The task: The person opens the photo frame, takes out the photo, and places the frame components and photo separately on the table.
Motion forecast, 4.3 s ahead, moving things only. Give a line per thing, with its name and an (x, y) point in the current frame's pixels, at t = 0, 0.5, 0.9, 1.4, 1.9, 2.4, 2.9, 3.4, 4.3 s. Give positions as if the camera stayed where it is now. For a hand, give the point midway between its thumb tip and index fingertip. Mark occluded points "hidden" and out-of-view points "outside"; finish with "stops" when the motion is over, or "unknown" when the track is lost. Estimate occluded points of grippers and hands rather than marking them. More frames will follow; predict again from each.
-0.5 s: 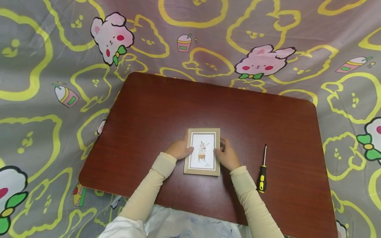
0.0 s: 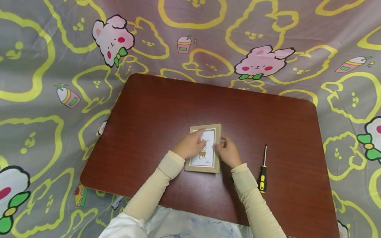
wooden photo frame: (204, 148) (203, 147) (201, 144) (199, 142) (200, 139) (201, 134) (202, 131) stops
left hand: (205, 134) (213, 137) (211, 137) (206, 135) (205, 130) (200, 125) (199, 122) (192, 122) (190, 121)
right hand: (217, 140) (214, 136) (210, 131) (205, 129) (206, 127) (211, 133) (208, 136) (210, 137) (216, 133)

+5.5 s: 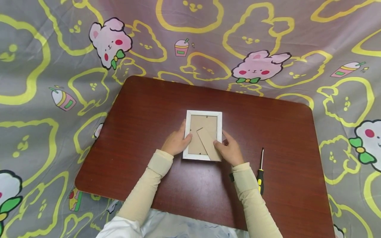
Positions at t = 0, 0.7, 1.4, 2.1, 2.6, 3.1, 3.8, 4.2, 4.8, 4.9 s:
black and yellow screwdriver: (261, 173) (261, 173) (261, 173) (261, 173) (261, 173) (261, 173) (260, 169) (259, 169) (259, 160) (256, 158)
left hand: (187, 126) (191, 124) (191, 126) (191, 127) (196, 129) (194, 135) stops
right hand: (218, 135) (220, 135) (218, 135) (220, 137) (236, 138) (250, 148) (259, 174) (261, 177) (265, 166) (262, 163)

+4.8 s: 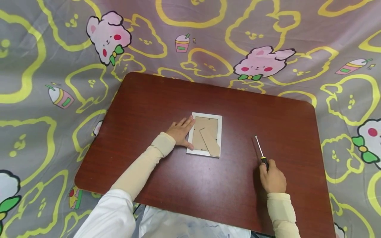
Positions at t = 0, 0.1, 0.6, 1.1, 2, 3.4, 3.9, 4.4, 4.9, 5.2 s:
black and yellow screwdriver: (264, 163) (262, 161) (235, 151) (214, 144) (209, 136) (194, 121) (185, 120) (183, 121) (181, 123) (180, 123)
right hand: (267, 165) (263, 162) (239, 154) (222, 147) (217, 139) (215, 128) (208, 123) (197, 121) (194, 121) (204, 125)

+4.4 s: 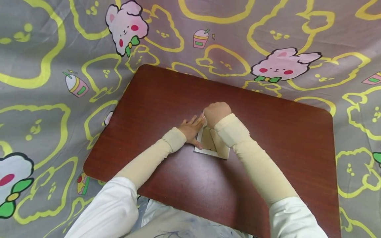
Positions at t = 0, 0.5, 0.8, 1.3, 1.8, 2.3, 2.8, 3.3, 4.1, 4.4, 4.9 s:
black and yellow screwdriver: (217, 125) (216, 125) (215, 125) (222, 127) (228, 114) (232, 113) (221, 117) (217, 123) (214, 123) (216, 126) (213, 131)
right hand: (210, 120) (207, 120) (217, 126) (222, 132) (231, 114) (237, 97) (224, 102) (217, 108) (215, 109) (215, 111) (210, 121)

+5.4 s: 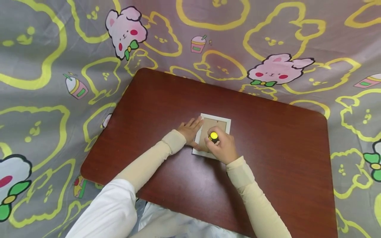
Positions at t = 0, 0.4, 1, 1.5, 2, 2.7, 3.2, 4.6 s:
black and yellow screwdriver: (213, 139) (217, 138) (224, 137) (220, 139) (216, 141) (215, 137) (220, 131) (229, 125)
right hand: (208, 136) (212, 136) (218, 136) (214, 147) (210, 152) (209, 148) (217, 131) (227, 127)

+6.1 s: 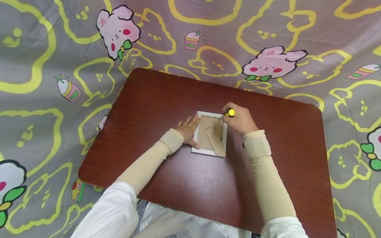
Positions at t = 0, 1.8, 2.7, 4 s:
black and yellow screwdriver: (226, 115) (202, 130) (201, 126) (213, 127)
right hand: (222, 115) (183, 123) (183, 118) (200, 122)

